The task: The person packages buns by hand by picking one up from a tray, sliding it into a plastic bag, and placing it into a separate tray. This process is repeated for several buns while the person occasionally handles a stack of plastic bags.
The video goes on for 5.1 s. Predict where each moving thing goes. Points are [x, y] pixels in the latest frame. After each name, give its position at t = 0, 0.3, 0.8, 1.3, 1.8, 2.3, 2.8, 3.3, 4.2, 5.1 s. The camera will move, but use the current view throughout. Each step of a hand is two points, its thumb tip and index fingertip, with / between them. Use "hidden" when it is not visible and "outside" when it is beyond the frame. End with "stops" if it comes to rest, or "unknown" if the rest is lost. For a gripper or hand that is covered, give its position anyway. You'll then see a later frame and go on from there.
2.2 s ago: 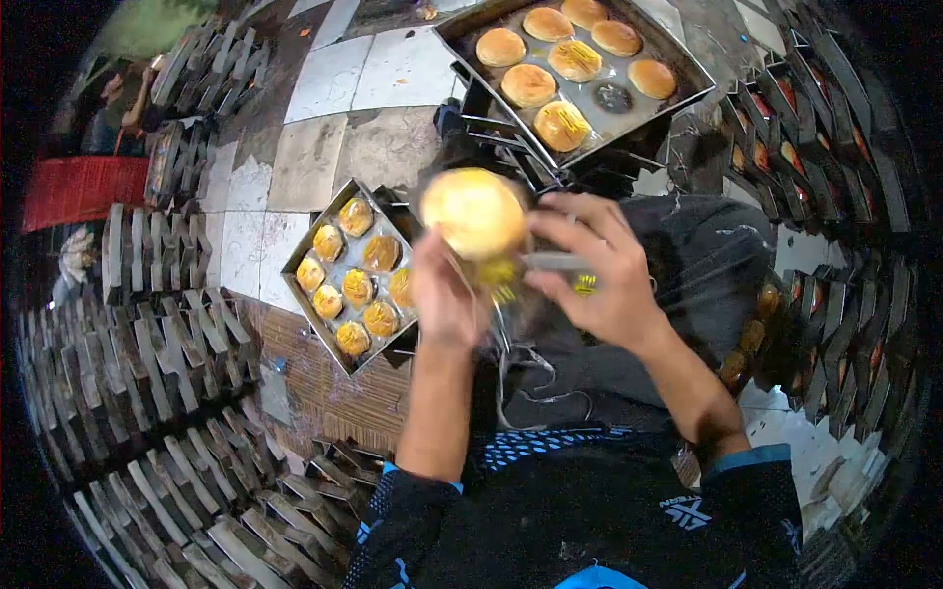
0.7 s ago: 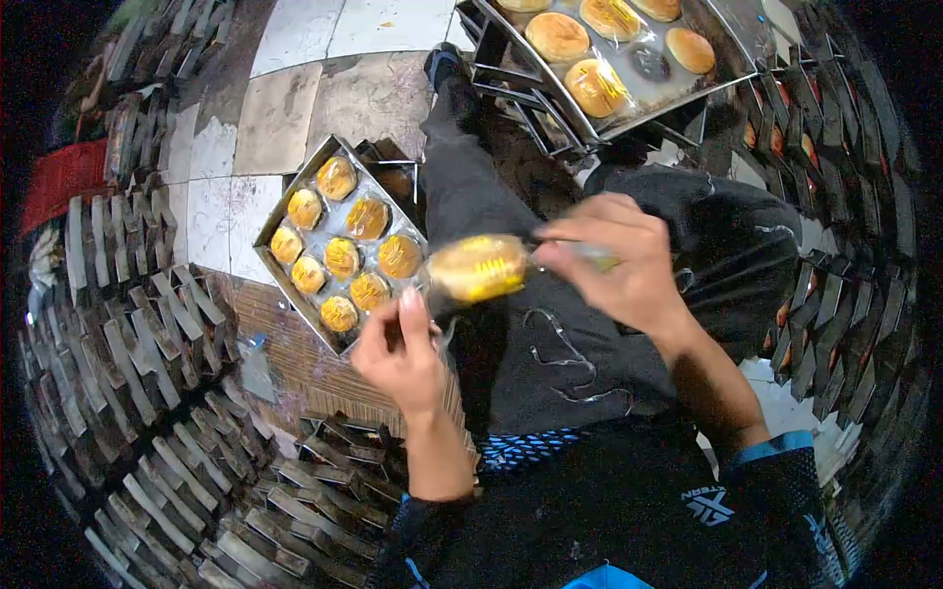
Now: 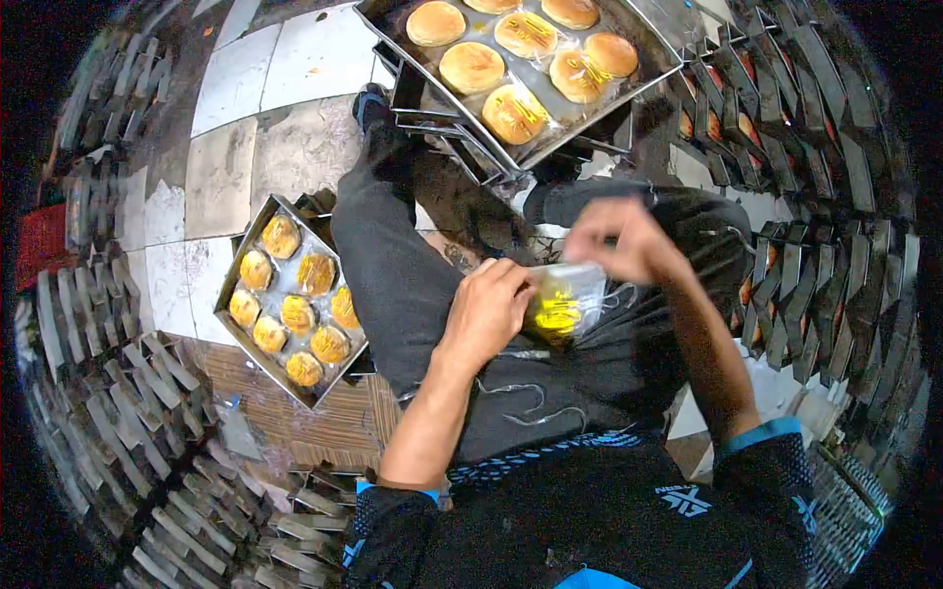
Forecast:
round golden bun: [611, 54] [611, 54] [611, 54] [632, 60] [482, 282] [383, 322] [485, 263] [520, 320] [398, 281] [489, 166]
clear bag with yellow print: hidden hidden [441, 225] [472, 243] [463, 259] [412, 335] [478, 274] [520, 333] [400, 279] [487, 166]
left hand: [532, 291]/[530, 278] [558, 287]/[540, 268] [375, 233]/[379, 235] [361, 229]/[364, 224] [391, 294]/[430, 219] [317, 371]/[381, 279] [396, 314]/[459, 235] [450, 335]/[497, 291] [338, 299]/[336, 299] [367, 260]/[368, 247]
right hand: [585, 233]/[584, 230] [591, 274]/[592, 265] [590, 102]/[587, 101] [627, 56]/[644, 49] [531, 347]/[513, 304] [529, 444]/[501, 435] [516, 439]/[521, 431] [549, 391]/[557, 374] [380, 243]/[403, 239] [516, 162]/[521, 133]

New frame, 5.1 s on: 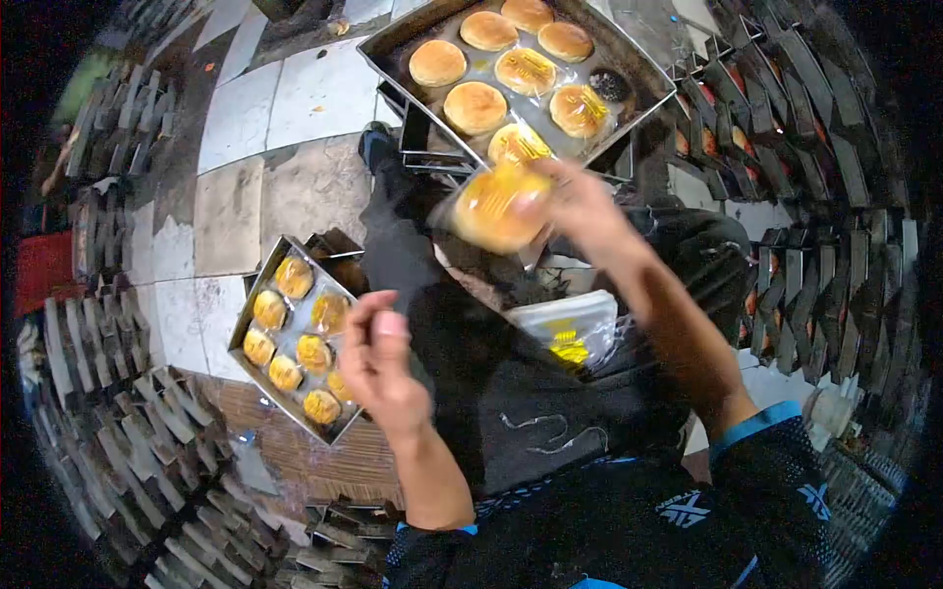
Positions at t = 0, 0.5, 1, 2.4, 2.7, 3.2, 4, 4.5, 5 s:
round golden bun: [501, 208] [615, 79] stops
round golden bun: [474, 106] [474, 106] [474, 106] [456, 297] [432, 313] [490, 319] [427, 334] [466, 364] [453, 207]
clear bag with yellow print: [498, 208] [616, 78] stops
clear bag with yellow print: hidden hidden [539, 256] [448, 294] [449, 339] [487, 344] [434, 351] [463, 361] [451, 208]
left hand: [396, 309]/[395, 296] [542, 333]/[549, 309] [484, 277]/[486, 271] [447, 368]/[453, 304] [403, 425]/[433, 328] [440, 386]/[501, 328] [384, 376]/[378, 374] [412, 412]/[410, 415] [322, 327]/[318, 330]
right hand: [528, 206]/[530, 175] [594, 306]/[593, 295] [643, 254]/[633, 240] [551, 427]/[506, 404] [562, 482]/[553, 472] [588, 404]/[596, 393] [458, 336]/[468, 329] [504, 338]/[517, 348] [450, 202]/[453, 176]

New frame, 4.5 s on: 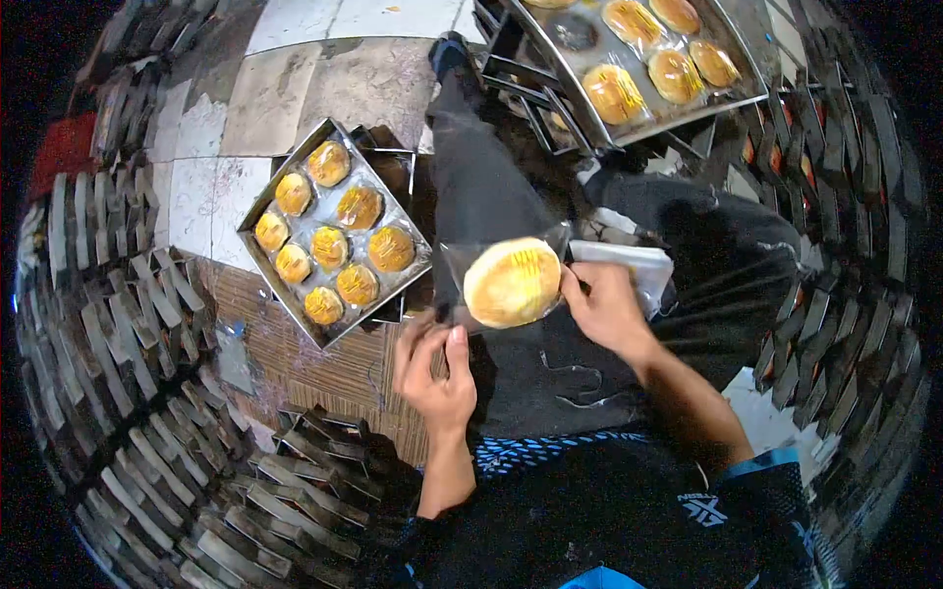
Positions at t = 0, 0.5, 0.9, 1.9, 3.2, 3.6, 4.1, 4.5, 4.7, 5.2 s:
round golden bun: [511, 283] [540, 117] [581, 32] stops
round golden bun: [548, 1] [548, 1] outside outside [467, 177] [464, 171] [574, 309] [493, 225] [493, 196] [487, 262]
clear bag with yellow print: [508, 280] [538, 118] [583, 33] stops
clear bag with yellow print: hidden hidden hidden [525, 205] [462, 198] [446, 191] [552, 291] [490, 243] [488, 189] [491, 263]
left hand: [448, 320]/[443, 323] [388, 178]/[379, 183] [582, 267]/[593, 245] [424, 153]/[420, 169] [434, 263]/[505, 167] [464, 216]/[540, 151] [558, 339]/[546, 302] [444, 264]/[436, 257] [433, 198]/[430, 196] [432, 298]/[436, 307]
right hand: [567, 262]/[575, 278] [557, 101]/[559, 82] [648, 164]/[647, 154] outside [637, 421]/[629, 411] [676, 439]/[672, 422] [696, 318]/[703, 290] [567, 234]/[578, 223] [517, 138]/[537, 149] [577, 242]/[587, 241]

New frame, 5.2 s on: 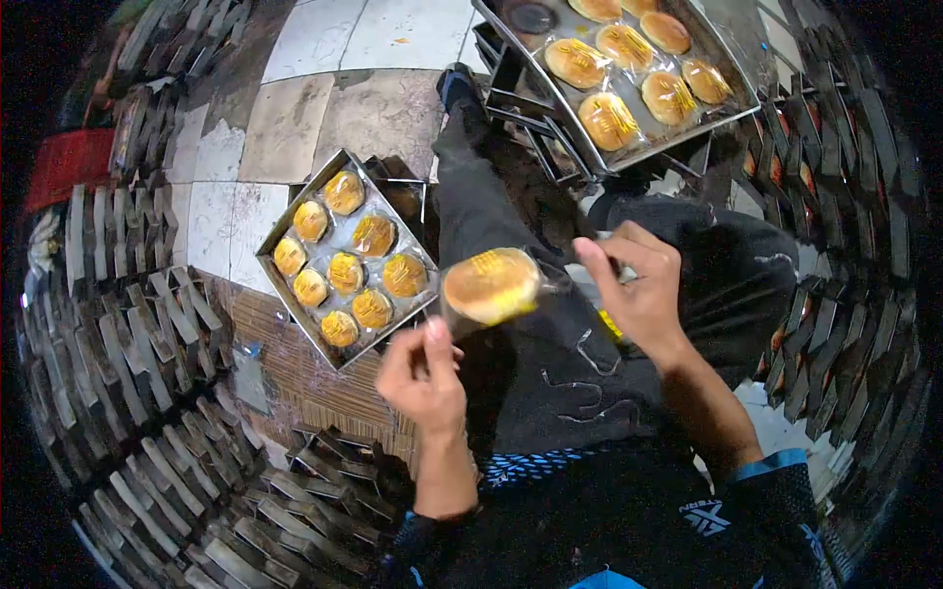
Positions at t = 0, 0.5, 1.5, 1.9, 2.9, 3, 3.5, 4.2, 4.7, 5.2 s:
round golden bun: [491, 286] [550, 28] [546, 1] stops
round golden bun: [665, 32] [665, 32] [665, 32] [671, 35] [636, 285] [636, 282] [500, 278] [535, 229] [585, 286] [543, 327]
clear bag with yellow print: [495, 287] [551, 30] [547, 1] stops
clear bag with yellow print: hidden hidden [570, 202] [544, 217] [612, 284] [619, 288] [521, 316] [568, 292] [587, 320] [566, 365]
left hand: [437, 318]/[442, 326] [568, 234]/[557, 212] [485, 196]/[486, 203] [456, 188]/[443, 180] [532, 251]/[525, 242] [549, 262]/[532, 236] [455, 358]/[478, 234] [470, 240]/[530, 191] [507, 282]/[577, 250] [483, 366]/[466, 345]
right hand: [568, 264]/[577, 263] [577, 15]/[593, 19] [684, 196]/[692, 200] [684, 23]/[685, 32] [688, 247]/[671, 258] [706, 265]/[689, 270] [609, 435]/[586, 415] [606, 409]/[608, 389] [643, 342]/[663, 318] [642, 330]/[658, 325]

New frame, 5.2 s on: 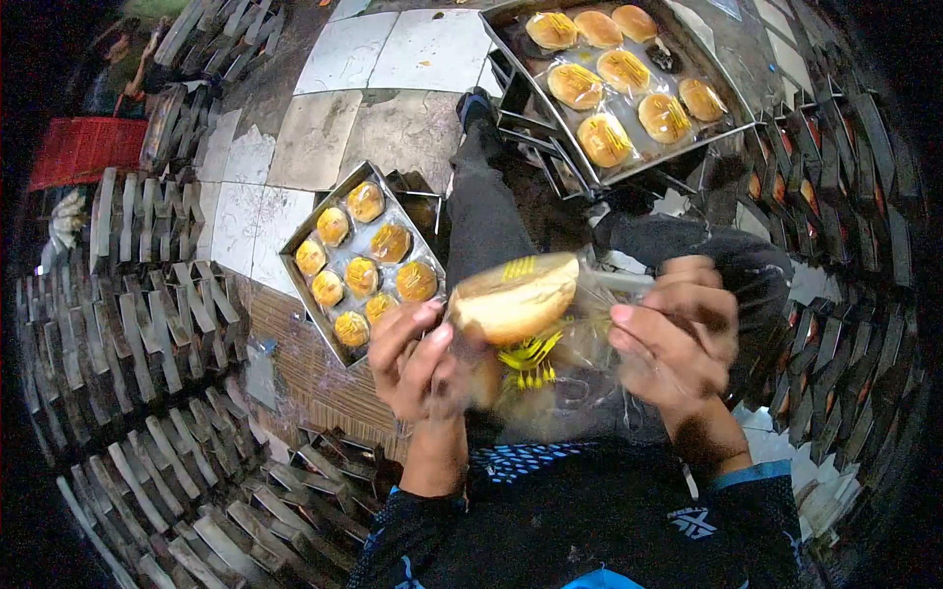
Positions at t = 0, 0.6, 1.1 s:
round golden bun: [513, 299] [441, 195] [473, 250]
clear bag with yellow print: [528, 327] [467, 207] [480, 269]
left hand: [460, 328]/[447, 308] [417, 228]/[421, 232] [423, 277]/[427, 290]
right hand: [596, 299]/[606, 290] [510, 167]/[522, 184] [534, 261]/[534, 234]

